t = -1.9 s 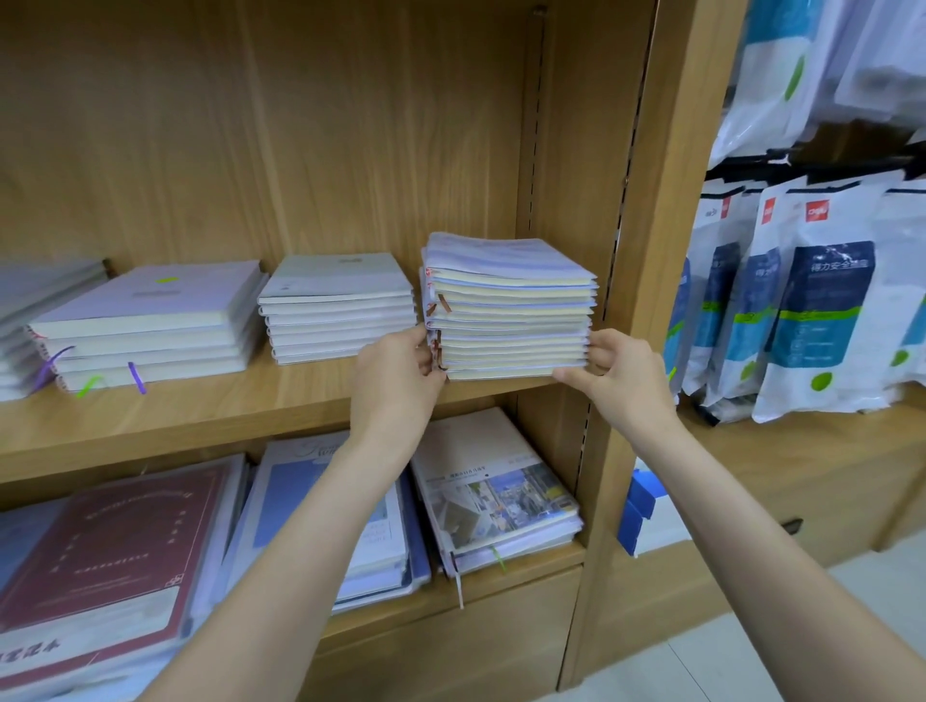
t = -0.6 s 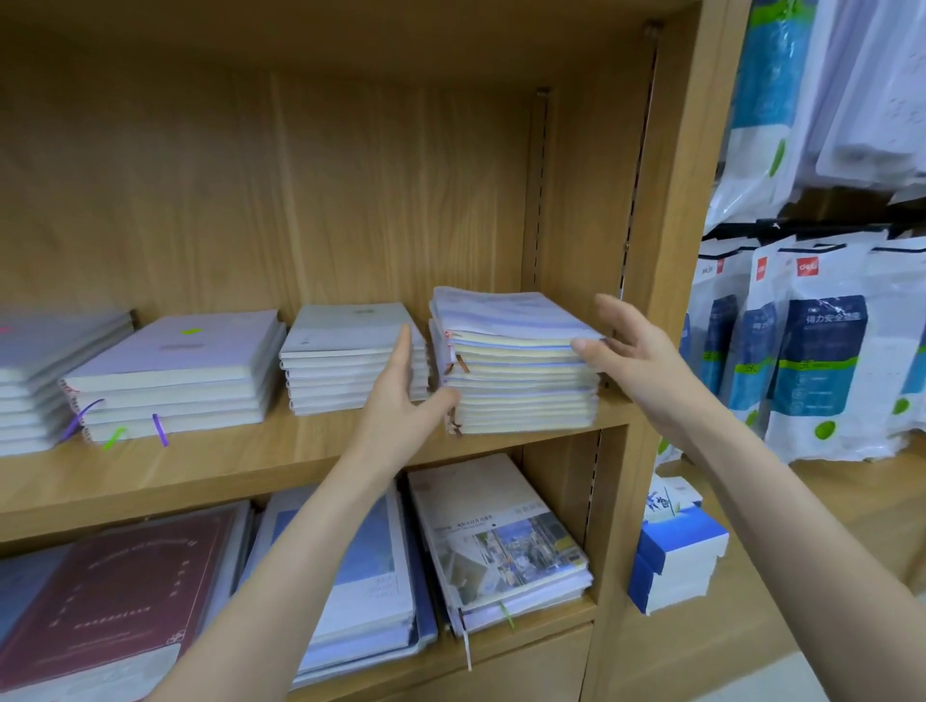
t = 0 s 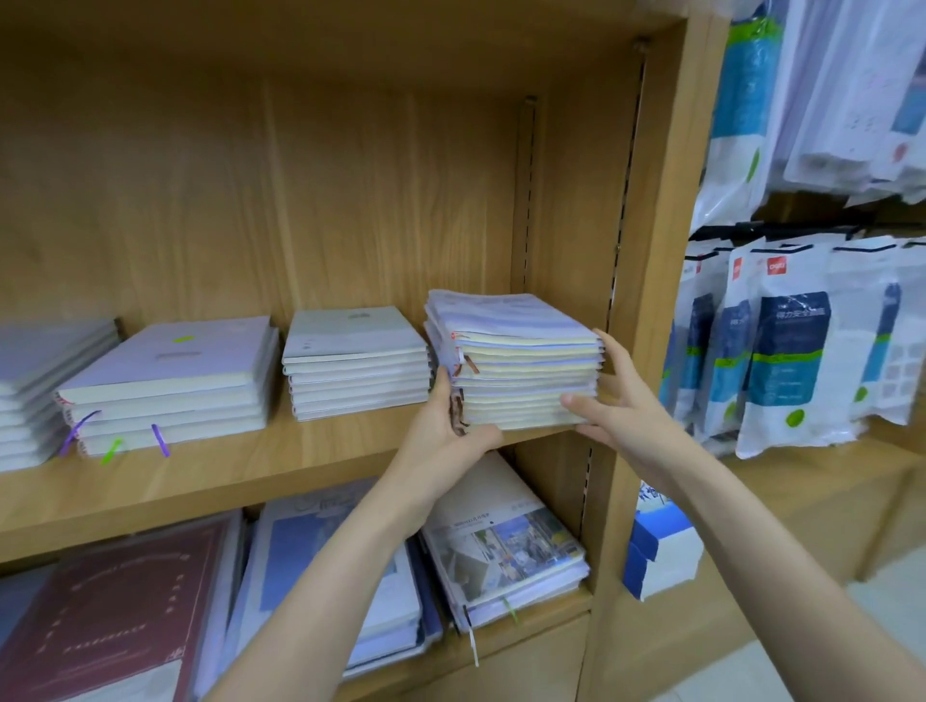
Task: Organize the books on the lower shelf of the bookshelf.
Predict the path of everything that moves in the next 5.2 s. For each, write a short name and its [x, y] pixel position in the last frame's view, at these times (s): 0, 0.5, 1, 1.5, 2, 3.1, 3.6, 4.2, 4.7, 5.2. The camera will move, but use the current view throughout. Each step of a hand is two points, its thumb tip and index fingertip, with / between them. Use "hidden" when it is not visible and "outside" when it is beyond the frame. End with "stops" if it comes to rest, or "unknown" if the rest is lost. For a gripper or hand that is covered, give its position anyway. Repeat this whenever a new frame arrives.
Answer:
tall stack of lavender notebooks: [515, 359] [527, 362] [514, 358] [514, 360] [515, 359] [510, 360] [506, 359] [506, 358] [525, 363] [534, 363]
left hand: [503, 437]/[475, 356] [469, 389]/[444, 331] [503, 412]/[475, 346] [466, 348]/[442, 298] [431, 336]/[435, 290] [440, 318]/[447, 296] [430, 335]/[446, 309] [425, 320]/[441, 290] [472, 375]/[473, 346] [509, 437]/[473, 369]
right hand: [555, 394]/[584, 328] [600, 347]/[622, 294] [515, 348]/[511, 329] [540, 320]/[542, 303] [491, 344]/[484, 319] [505, 351]/[531, 312] [503, 366]/[531, 319] [505, 373]/[532, 323] [621, 333]/[632, 321] [591, 363]/[601, 361]

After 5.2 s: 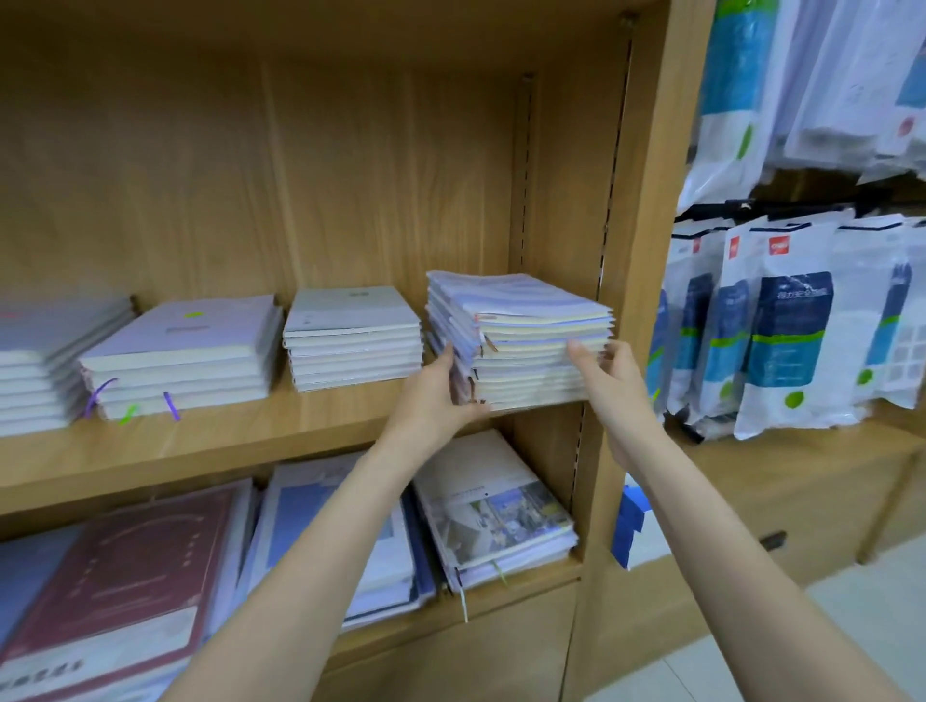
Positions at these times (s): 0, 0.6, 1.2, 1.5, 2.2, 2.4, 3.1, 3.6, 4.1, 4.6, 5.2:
tall stack of lavender notebooks: [519, 337] [504, 339] [501, 339] [501, 340] [503, 339] [504, 339] stops
left hand: [494, 406]/[463, 343] [449, 391]/[453, 337] [449, 387]/[439, 327] [442, 379]/[433, 333] [453, 393]/[437, 323] [455, 396]/[438, 326] [474, 357]/[429, 292] [446, 394]/[433, 318] [452, 413]/[443, 337] [450, 441]/[416, 369] [449, 441]/[408, 365]
right hand: [573, 337]/[586, 336] [539, 372]/[556, 333] [539, 373]/[563, 334] [540, 365]/[549, 336] [542, 358]/[551, 327] [544, 361]/[547, 337] [538, 330]/[568, 286] [520, 379]/[572, 292] [528, 412]/[550, 354] [533, 420]/[548, 365] [544, 411]/[558, 345]

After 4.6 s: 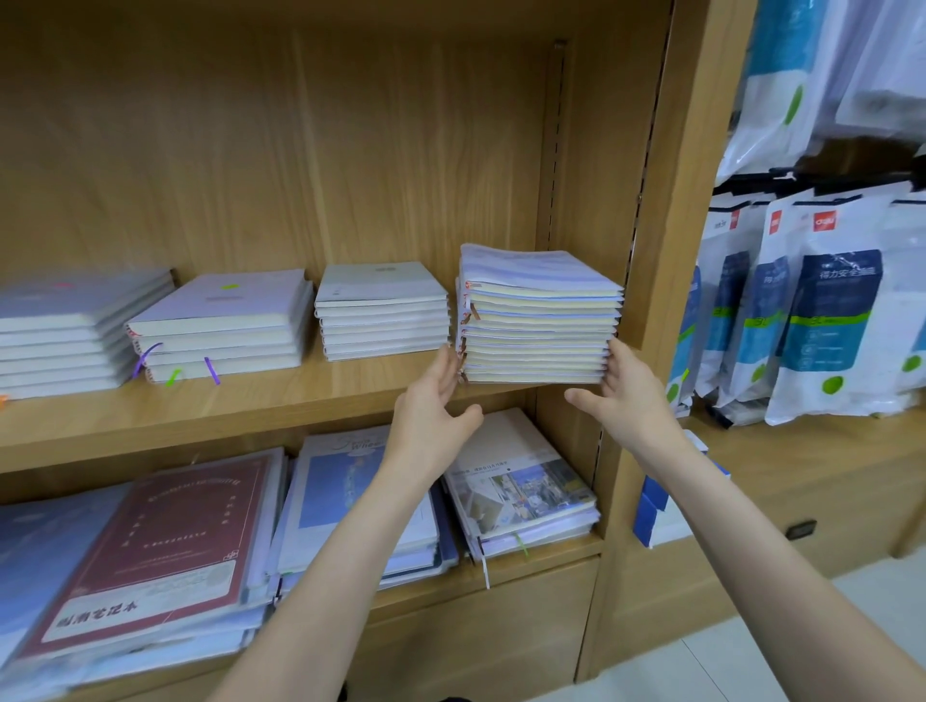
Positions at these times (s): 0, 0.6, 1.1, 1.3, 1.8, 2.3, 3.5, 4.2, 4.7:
tall stack of lavender notebooks: [538, 314] [539, 314] [539, 313] [536, 313] [532, 306] [528, 297] [520, 292] stops
left hand: [476, 410]/[444, 340] [475, 411]/[435, 336] [509, 354]/[468, 268] [483, 371]/[470, 288] [487, 360]/[475, 294] [493, 345]/[478, 297] [494, 267]/[478, 250] [512, 320]/[494, 262] [491, 350]/[473, 278]
right hand: [559, 393]/[575, 340] [571, 384]/[587, 319] [567, 336]/[596, 270] [567, 377]/[594, 275] [580, 358]/[576, 269] [579, 339]/[567, 261] [577, 317]/[579, 254] [590, 320]/[584, 254] [579, 331]/[545, 285]

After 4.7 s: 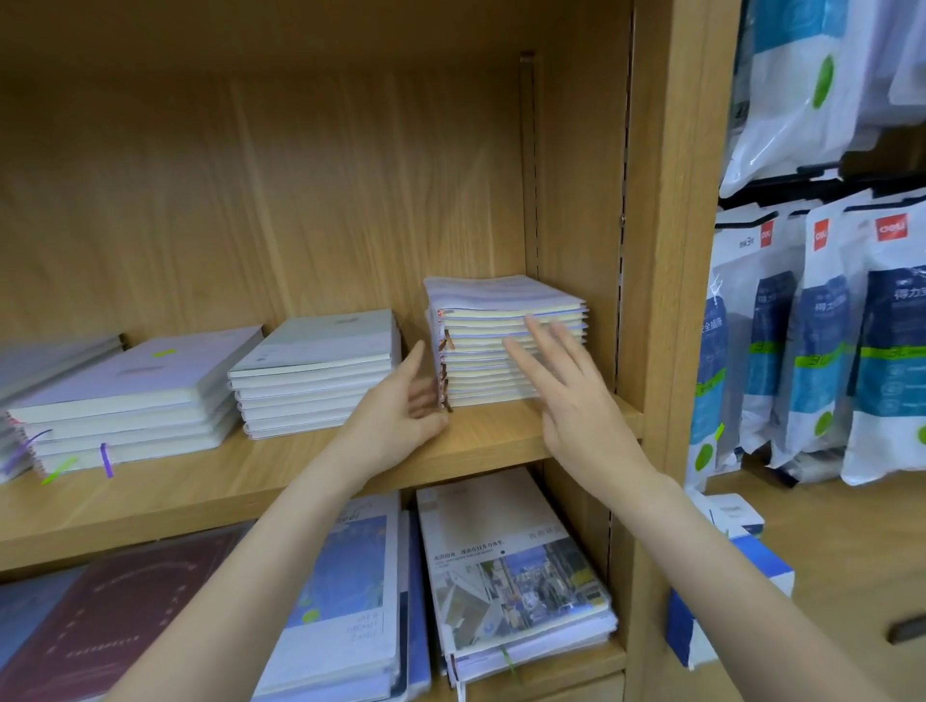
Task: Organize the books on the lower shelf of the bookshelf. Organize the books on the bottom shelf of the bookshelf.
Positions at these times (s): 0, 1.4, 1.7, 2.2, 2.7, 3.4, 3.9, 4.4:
stack of blue Ferris wheel notebooks: [26, 605] [26, 605] [26, 605] [26, 605] outside outside outside outside
stack of notebooks with maroon cover: [104, 611] [104, 611] [104, 611] [104, 611] [82, 676] [109, 673] [81, 697] [81, 697]
left hand: [448, 419]/[426, 330] [204, 462]/[209, 391] outside outside outside outside outside outside
right hand: [560, 390]/[513, 334] [422, 398]/[408, 334] [3, 630]/outside outside outside outside outside outside

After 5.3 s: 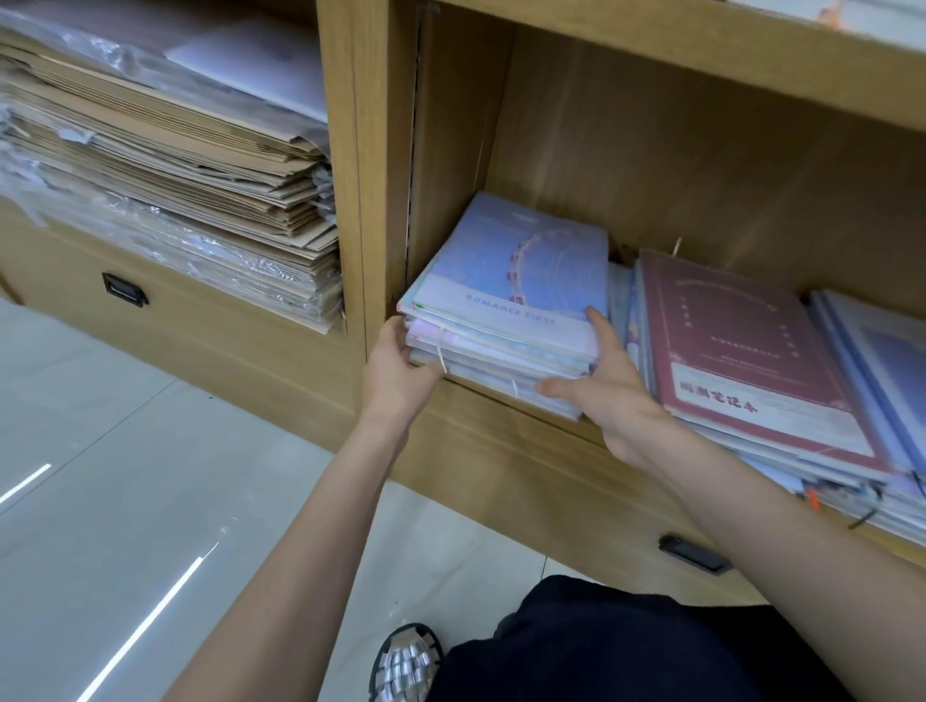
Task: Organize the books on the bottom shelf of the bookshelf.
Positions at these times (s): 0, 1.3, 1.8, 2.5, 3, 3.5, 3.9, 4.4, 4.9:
stack of blue Ferris wheel notebooks: [509, 298] [508, 322] [508, 321] [508, 320] [513, 324] [512, 322] [511, 319] stops
left hand: [451, 360]/[411, 313] [415, 360]/[413, 306] [411, 370]/[406, 311] [398, 385]/[397, 319] [401, 384]/[403, 340] [410, 391]/[403, 344] [412, 385]/[412, 340] [413, 396]/[410, 337] [404, 387]/[407, 333]
right hand: [532, 380]/[582, 301] [550, 396]/[580, 323] [554, 404]/[583, 326] [548, 415]/[582, 332] [577, 423]/[593, 346] [581, 431]/[589, 347] [564, 432]/[591, 339] [558, 429]/[592, 329] [549, 430]/[586, 338]

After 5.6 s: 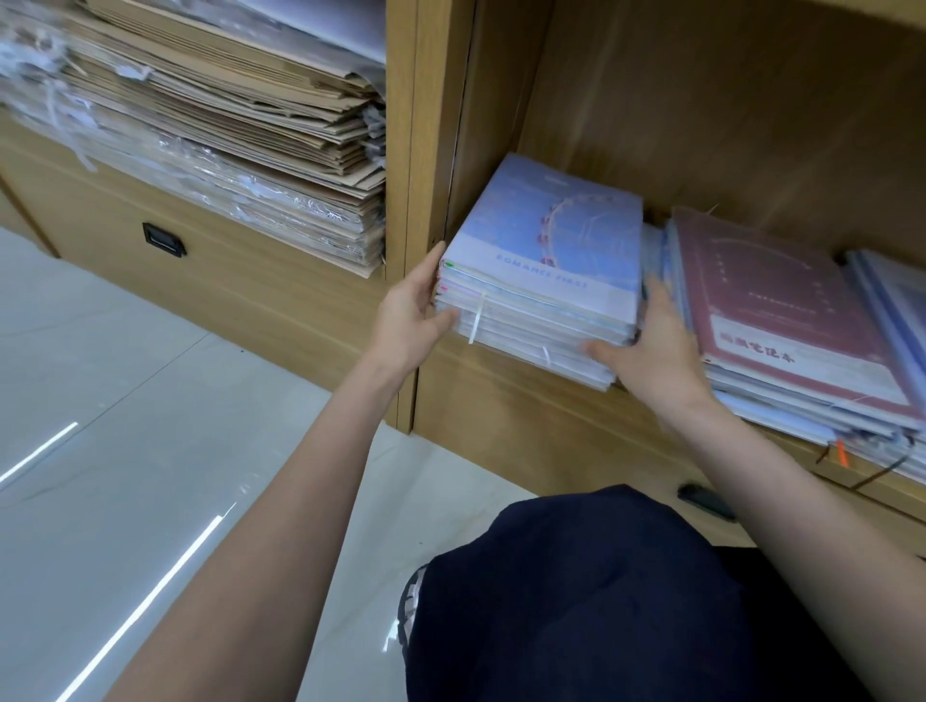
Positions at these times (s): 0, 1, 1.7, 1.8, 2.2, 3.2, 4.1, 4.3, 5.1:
stack of blue Ferris wheel notebooks: [544, 266] [549, 266] [543, 266] [544, 266] [547, 267] [546, 265] [540, 234] stops
left hand: [453, 318]/[433, 249] [440, 281]/[445, 247] [434, 318]/[437, 278] [434, 319]/[435, 281] [436, 328]/[441, 285] [426, 354]/[422, 309] [467, 306]/[469, 280] [473, 308]/[465, 267] [504, 302]/[473, 245]
right hand: [581, 330]/[631, 261] [591, 331]/[622, 294] [587, 372]/[626, 285] [595, 372]/[629, 283] [600, 371]/[636, 284] [598, 375]/[640, 286] [583, 322]/[610, 246] [572, 320]/[601, 240] [558, 293]/[608, 234]

